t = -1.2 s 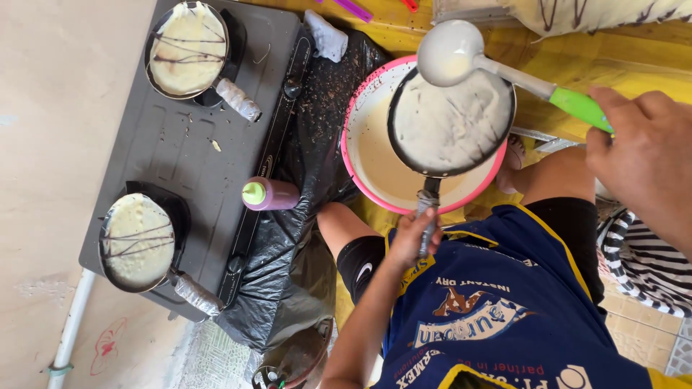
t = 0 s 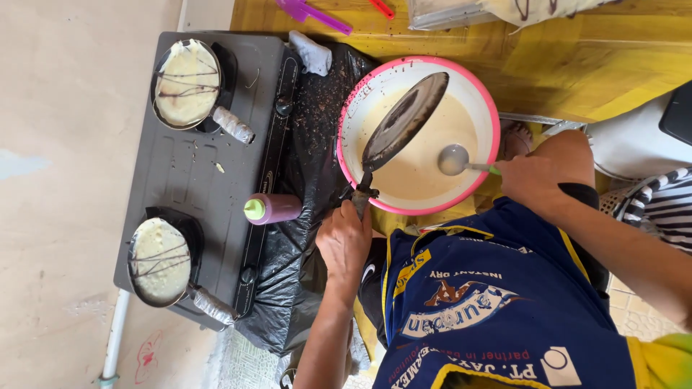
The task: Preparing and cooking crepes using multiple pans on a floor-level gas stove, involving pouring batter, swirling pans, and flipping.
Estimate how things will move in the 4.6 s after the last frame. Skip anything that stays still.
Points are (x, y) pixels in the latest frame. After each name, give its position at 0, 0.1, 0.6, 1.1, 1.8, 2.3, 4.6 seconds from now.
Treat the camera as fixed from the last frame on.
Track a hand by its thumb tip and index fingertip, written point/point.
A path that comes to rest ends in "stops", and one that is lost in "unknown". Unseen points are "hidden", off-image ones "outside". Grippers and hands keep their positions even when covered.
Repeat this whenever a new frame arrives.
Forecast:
ladle with green handle: (474, 165) (474, 168) (491, 177) (489, 184) stops
small black crepe pan with wrapped handle: (404, 121) (406, 120) (394, 127) (386, 172) (170, 94) (158, 89) (158, 89)
small black crepe pan with wrapped handle: (187, 84) (187, 84) (187, 84) (187, 84) outside (433, 57) (328, 33)
left hand: (367, 203)/(352, 216) (367, 202)/(352, 213) (382, 201)/(370, 205) (411, 225)/(419, 241) (232, 122)/(252, 127) (232, 176)/(291, 151) (435, 144)/(407, 113)
right hand: (507, 178)/(505, 175) (507, 177)/(502, 175) (509, 189)/(505, 176) (265, 122)/(279, 111) (402, 77)/(376, 80) (507, 138)/(477, 141) (455, 120)/(418, 144)

